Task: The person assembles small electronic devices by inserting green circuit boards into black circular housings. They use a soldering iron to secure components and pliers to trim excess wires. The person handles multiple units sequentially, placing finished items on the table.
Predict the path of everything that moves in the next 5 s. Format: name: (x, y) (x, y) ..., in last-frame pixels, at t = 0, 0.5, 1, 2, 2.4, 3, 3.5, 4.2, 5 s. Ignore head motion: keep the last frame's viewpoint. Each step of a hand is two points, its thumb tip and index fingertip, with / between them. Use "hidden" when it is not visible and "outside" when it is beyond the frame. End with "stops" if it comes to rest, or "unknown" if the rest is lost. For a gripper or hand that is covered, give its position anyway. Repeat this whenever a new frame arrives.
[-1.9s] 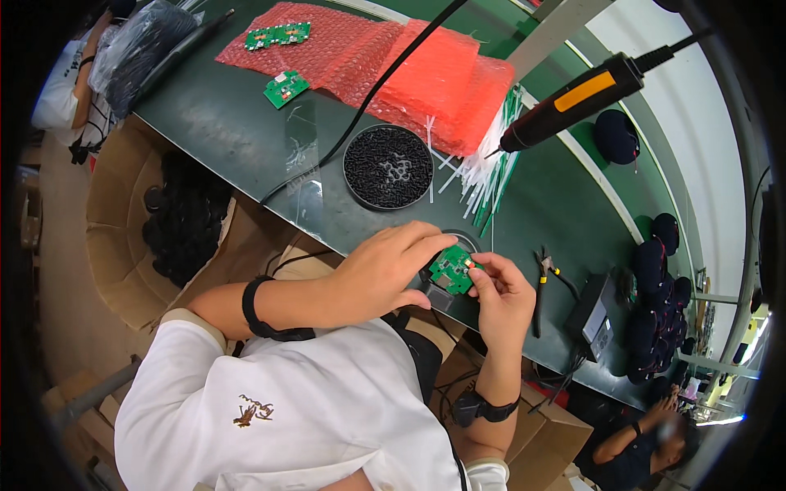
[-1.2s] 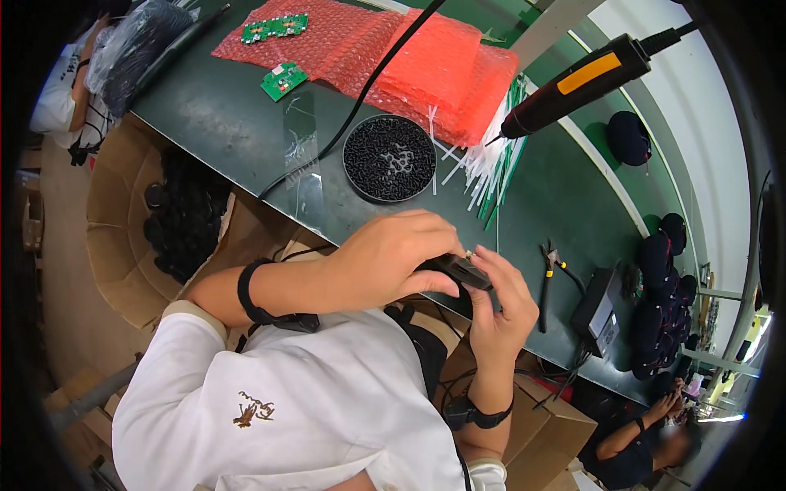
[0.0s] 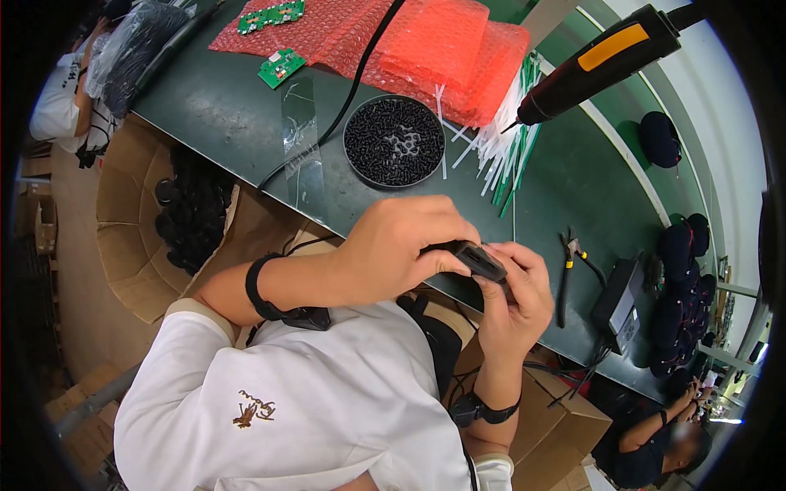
black circular housing: (474, 260) (473, 257) (474, 261) (461, 248) stops
black and orange electric screwdriver: (596, 65) (596, 65) (596, 65) (596, 65) (596, 65) (596, 65) (596, 65) (610, 102) (631, 223)
left hand: (458, 268)/(469, 241) (464, 268)/(472, 244) (457, 269)/(475, 245) (425, 309)/(453, 259) (428, 312)/(448, 261) (425, 310)/(455, 260) (427, 304)/(450, 263) (402, 148)/(398, 143) (434, 207)/(442, 198)
right hand: (475, 267)/(487, 247) (474, 268)/(490, 249) (475, 267)/(489, 253) (463, 274)/(480, 244) (457, 271)/(474, 242) (458, 269)/(477, 243) (462, 270)/(478, 245) (550, 109)/(576, 80) (597, 189)/(606, 152)

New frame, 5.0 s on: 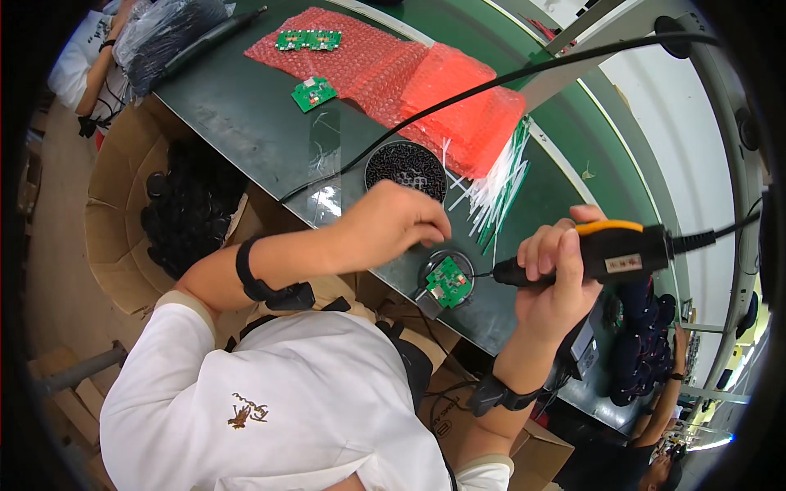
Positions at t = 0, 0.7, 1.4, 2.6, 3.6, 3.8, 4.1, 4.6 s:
green circuit board: (448, 282) (450, 288) (451, 290) (452, 284) (440, 290) (479, 301) (576, 245) (627, 298)
black circular housing: (446, 280) (450, 285) (450, 288) (450, 284) (442, 287) (481, 298) (577, 246) (627, 297)
black and orange electric screwdriver: (589, 255) (583, 281) (580, 283) (561, 261) (600, 86) stops
left hand: (432, 240)/(440, 234) (443, 273)/(458, 261) (448, 280)/(468, 263) (444, 282)/(468, 258) (434, 283)/(453, 259) (421, 260)/(436, 247) (428, 271)/(441, 266) (434, 276)/(438, 273)
right hand: (566, 231)/(575, 206) (568, 249)/(582, 232) (563, 253)/(583, 236) (519, 229)/(544, 228) (464, 292)/(467, 278) (508, 308)/(507, 296) (596, 259)/(590, 257) (630, 314)/(637, 308)

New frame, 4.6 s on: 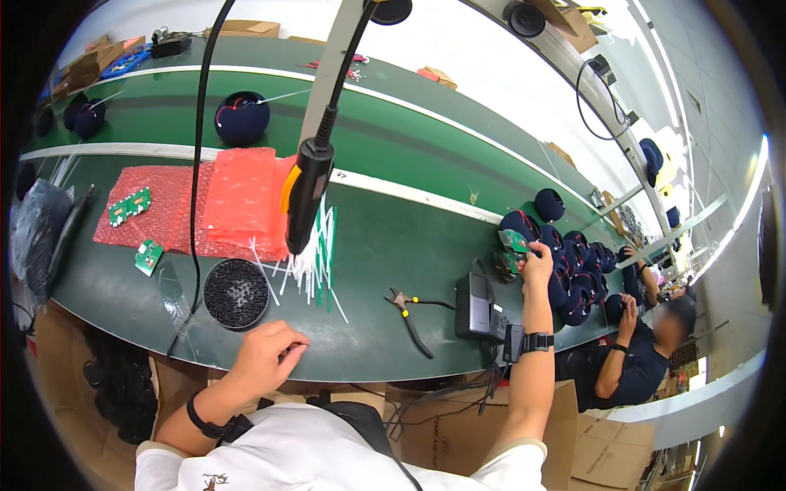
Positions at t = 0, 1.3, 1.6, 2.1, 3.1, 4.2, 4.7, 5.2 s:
black circular housing: (513, 242) (513, 258) hidden hidden hidden hidden hidden hidden
yellow and black cutting pliers: (408, 308) (408, 308) (408, 308) (408, 308) (408, 308) (389, 354) (386, 348) (401, 331)
navy round speaker shell: (242, 118) (242, 118) (242, 118) (260, 119) (340, 317) (344, 320) (340, 318) (338, 325)
white zip tie tail: (285, 95) (285, 95) (285, 95) (303, 126) (439, 351) (473, 374) (453, 375) (432, 376)
left hand: (303, 350)/(304, 345) (306, 350)/(305, 344) (312, 353)/(310, 347) (314, 359)/(316, 351) (361, 364)/(372, 332) (357, 354)/(375, 325) (360, 354)/(376, 326) (374, 321)/(372, 316)
right hand: (526, 253)/(529, 244) (523, 271)/(527, 242) (462, 237)/(459, 212) (320, 128)/(308, 105) (364, 352)/(375, 321) (384, 362)/(397, 345) (377, 353)/(386, 336) (388, 334)/(407, 329)

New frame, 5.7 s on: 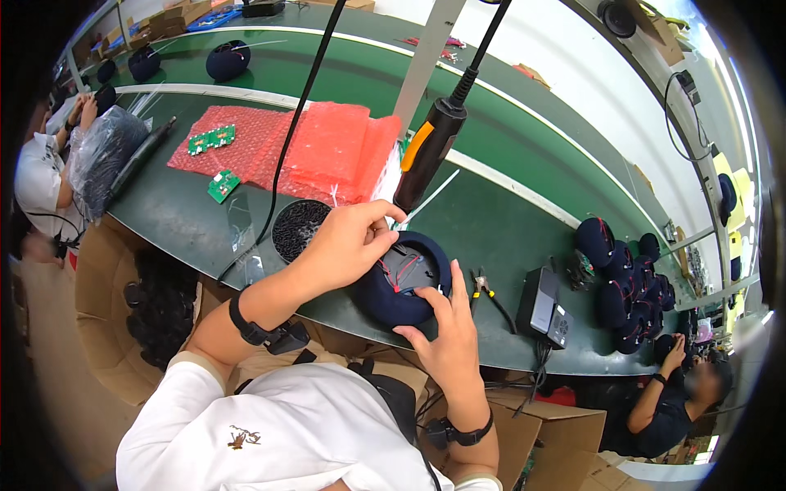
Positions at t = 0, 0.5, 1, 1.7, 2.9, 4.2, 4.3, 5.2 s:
yellow and black cutting pliers: (483, 293) (483, 293) (483, 293) (483, 293) (521, 305) (490, 268) stops
navy round speaker shell: (402, 279) (492, 253) (503, 133) (515, 145) (515, 145) (535, 160) (539, 163) (567, 180)
navy round speaker shell: (228, 61) (228, 61) (228, 61) (248, 63) (400, 286) (395, 272) stops
white zip tie tail: (264, 43) (264, 43) (264, 43) (292, 55) (481, 292) (490, 315) (491, 318) (495, 304)
left hand: (389, 238)/(395, 224) (398, 240)/(397, 233) (345, 246)/(350, 237) (249, 77)/(254, 56) (400, 341)/(426, 297) (426, 331)/(444, 304) (426, 331)/(444, 304) (425, 330)/(448, 298)
right hand: (399, 334)/(425, 290) (486, 292)/(517, 262) (502, 144)/(525, 134) (434, 323)/(437, 317) (512, 312)/(522, 298) (529, 182)/(541, 173) (532, 189)/(543, 180) (485, 257)/(517, 256)

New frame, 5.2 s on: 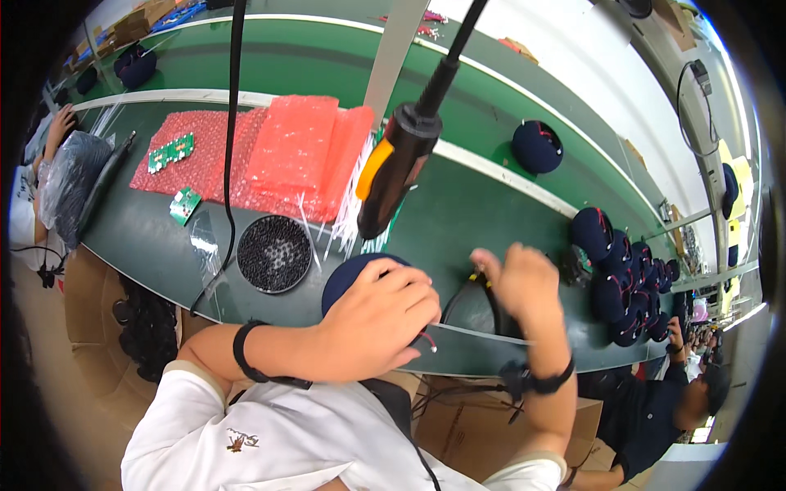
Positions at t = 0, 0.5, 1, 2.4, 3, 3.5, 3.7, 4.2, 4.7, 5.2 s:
yellow and black cutting pliers: (479, 281) (481, 291) (452, 352) (443, 331) (455, 311) (464, 297) stops
navy round speaker shell: (367, 296) (368, 286) (367, 284) (374, 292) (429, 296) (501, 122) (494, 111) (520, 127) stops
navy round speaker shell: (135, 68) (135, 68) (135, 68) (135, 68) (135, 68) (135, 68) (135, 68) (135, 68) (135, 68) (190, 62)
white zip tie tail: (483, 334) (472, 339) (481, 340) (499, 310) hidden hidden hidden hidden hidden hidden
white zip tie tail: hidden hidden hidden hidden (160, 53) (160, 53) (160, 53) (160, 53) (160, 53) (219, 36)
left hand: (408, 351)/(431, 321) (405, 345)/(423, 318) (405, 345)/(427, 320) (423, 316)/(418, 306) (352, 246)/(358, 231) (369, 263)/(368, 257) (373, 263)/(372, 255) (381, 260)/(379, 252) (182, 82)/(183, 77) (187, 72)/(187, 58)
right hand: (474, 258)/(509, 253) (467, 316)/(496, 289) (449, 365)/(466, 344) (434, 328)/(452, 315) (416, 359)/(451, 325) (494, 140)/(516, 126) (484, 122)/(498, 104) (441, 243)/(446, 238) (402, 326)/(409, 325) (401, 323)/(407, 330)

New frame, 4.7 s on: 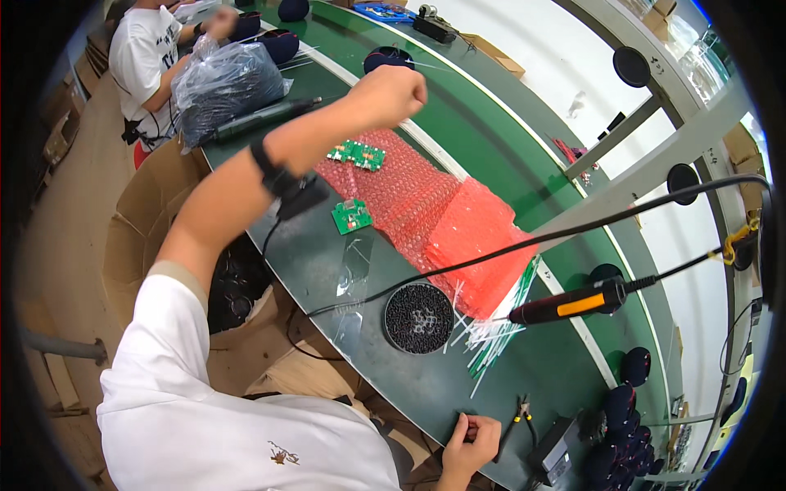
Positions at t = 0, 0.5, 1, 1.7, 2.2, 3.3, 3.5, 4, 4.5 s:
yellow and black cutting pliers: (522, 419) (522, 419) (522, 419) (501, 461) (479, 453) (525, 426) stops
navy round speaker shell: (388, 65) (397, 73) (401, 102) (486, 417) (482, 409) (472, 405) (479, 404) (613, 301) (594, 288)
white zip tie tail: (431, 69) (435, 72) (452, 84) (527, 460) (533, 467) (516, 325) hidden hidden hidden
left hand: (416, 105)/(416, 99) (389, 80)/(396, 67) (384, 127)/(389, 93) (438, 438)/(477, 428) (459, 439)/(500, 434) (484, 324)/(477, 314) (486, 346)/(491, 325) (423, 398)/(432, 387) (354, 240)/(353, 209)
right hand: (462, 418)/(469, 421) (469, 417)/(472, 425) (464, 416)/(469, 421) (485, 457)/(507, 457) (464, 452)/(486, 444) (473, 439)/(514, 424) (454, 440)/(491, 427) (603, 315)/(621, 310) (591, 333)/(601, 325)

